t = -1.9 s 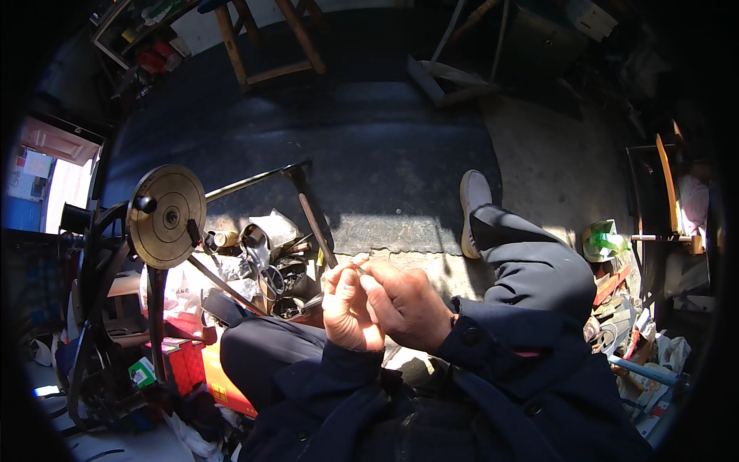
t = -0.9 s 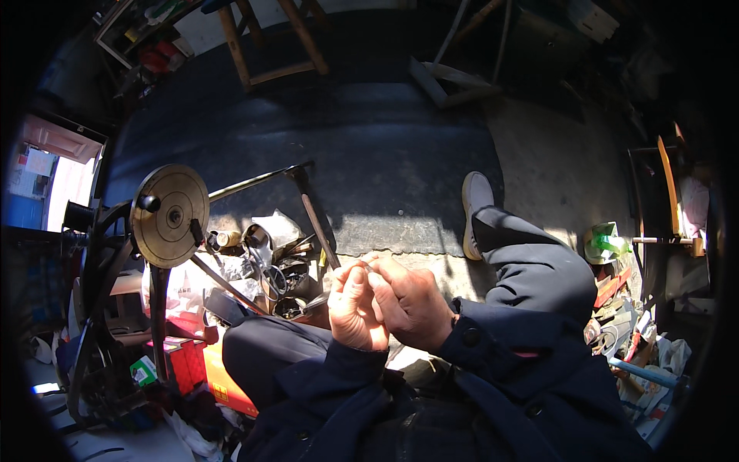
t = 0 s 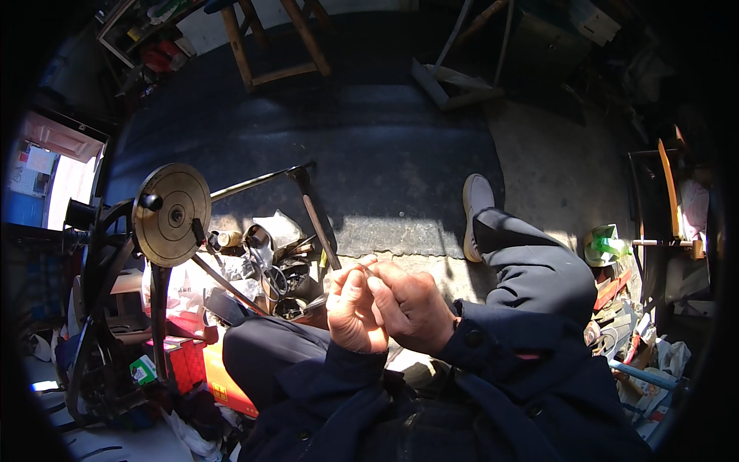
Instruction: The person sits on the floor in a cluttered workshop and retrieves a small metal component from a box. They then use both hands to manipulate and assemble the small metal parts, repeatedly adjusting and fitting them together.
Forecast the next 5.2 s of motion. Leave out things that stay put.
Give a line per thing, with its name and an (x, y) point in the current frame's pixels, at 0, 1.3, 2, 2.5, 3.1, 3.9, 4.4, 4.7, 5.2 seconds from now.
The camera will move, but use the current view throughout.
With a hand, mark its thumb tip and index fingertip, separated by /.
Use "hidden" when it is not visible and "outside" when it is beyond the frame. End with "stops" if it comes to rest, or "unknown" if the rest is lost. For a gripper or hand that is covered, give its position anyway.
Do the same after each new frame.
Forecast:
small dark curved metal part: (368, 271) (371, 271) (373, 272) (373, 273) (372, 274) (373, 274) (385, 264) (387, 266) (395, 268)
left hand: (353, 278)/(358, 268) (356, 277)/(357, 268) (361, 276)/(361, 268) (357, 278)/(355, 268) (360, 280)/(359, 270) (365, 279)/(363, 269) (353, 288)/(354, 279) (341, 296)/(350, 278) (324, 279)/(346, 287)
right hand: (376, 285)/(365, 278) (378, 287)/(366, 276) (379, 287)/(367, 272) (379, 286)/(369, 280) (379, 288)/(369, 279) (383, 288)/(374, 280) (387, 276)/(375, 273) (391, 273)/(377, 274) (387, 278)/(381, 277)

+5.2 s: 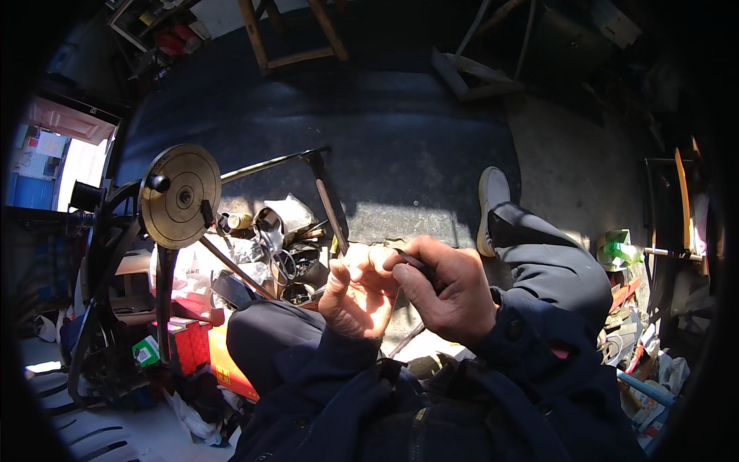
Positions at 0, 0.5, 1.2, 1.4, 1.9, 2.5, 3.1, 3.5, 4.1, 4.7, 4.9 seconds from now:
small dark curved metal part: (409, 259) (402, 251) (396, 254) (401, 242) (404, 246) (403, 259) (401, 272) (405, 279) stops
left hand: (334, 267)/(357, 276) (356, 262)/(361, 241) (320, 244)/(346, 247) (340, 249)/(350, 244) (373, 255)/(374, 249) (384, 264)/(396, 270) (393, 276)/(403, 277) (396, 284)/(404, 280) (395, 289)/(402, 287) stops
right hand: (400, 269)/(394, 267) (411, 260)/(394, 271) (408, 266)/(395, 272) (412, 254)/(397, 261) (414, 253)/(410, 258) (411, 266)/(408, 266) (411, 273)/(413, 272) (416, 279)/(417, 277) stops

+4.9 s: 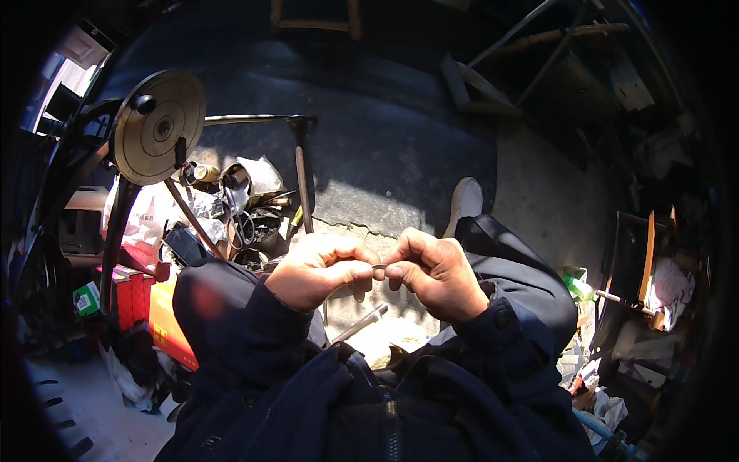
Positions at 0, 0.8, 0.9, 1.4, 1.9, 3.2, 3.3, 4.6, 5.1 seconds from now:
left hand: (367, 272)/(376, 272) (365, 273)/(376, 275) (365, 273)/(376, 276) (367, 269)/(377, 276) (370, 263)/(378, 272) (368, 255)/(376, 265) (366, 253)/(374, 263) (369, 254)/(377, 264) (361, 241)/(374, 253)

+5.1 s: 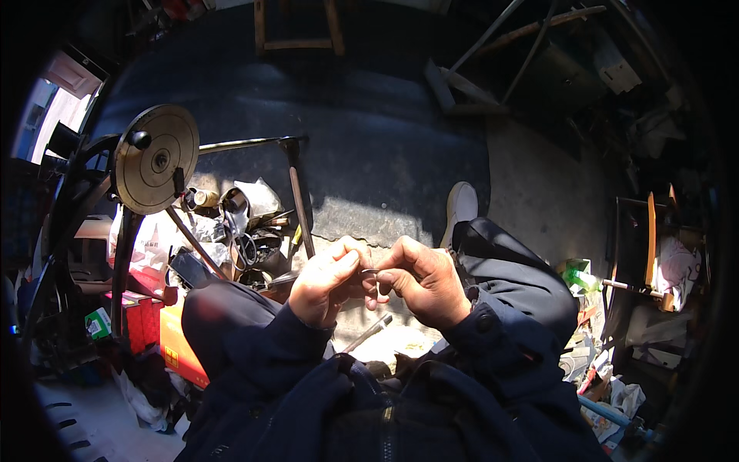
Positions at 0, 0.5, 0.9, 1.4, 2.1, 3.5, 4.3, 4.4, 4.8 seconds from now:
small dark curved metal part: (371, 271) (381, 255) (373, 253) (345, 312) (352, 297) (354, 289) stops
left hand: (352, 255)/(366, 264) (338, 250)/(349, 276) (343, 269)/(340, 256) (323, 311)/(325, 302) (334, 302)/(337, 288) (339, 295)/(340, 281) stops
right hand: (382, 272)/(383, 272) (388, 262)/(387, 261) (381, 263)/(382, 261) (359, 324)/(353, 316) (358, 306)/(353, 302) (362, 300)/(360, 298) (363, 296)/(358, 296) stops

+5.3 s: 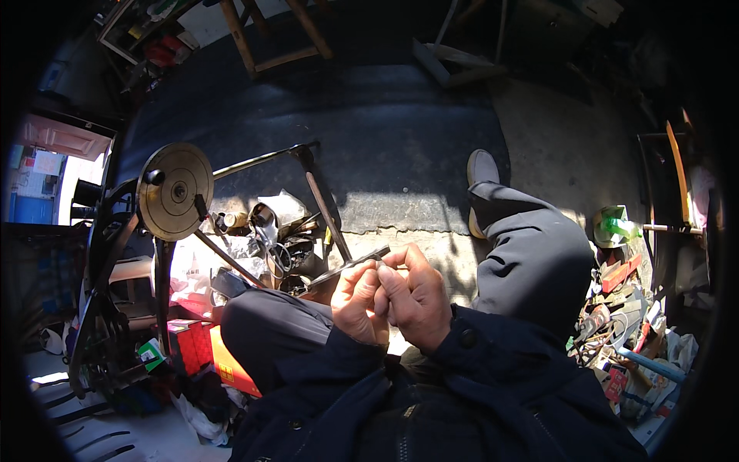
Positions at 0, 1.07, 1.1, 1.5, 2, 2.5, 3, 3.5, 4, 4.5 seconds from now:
left hand: (364, 274)/(366, 263) (362, 272)/(364, 262) (362, 272)/(364, 262) (365, 271)/(368, 262) (365, 272)/(367, 263) (368, 274)/(372, 264) (365, 276)/(367, 267) (330, 283)/(345, 277) (351, 284)/(341, 268) (352, 280)/(334, 261)
right hand: (384, 270)/(380, 273) (383, 275)/(380, 273) (383, 275)/(380, 273) (386, 272)/(385, 272) (384, 272)/(384, 274) (388, 272)/(386, 272) (384, 273)/(384, 270) (390, 272)/(389, 266) stops

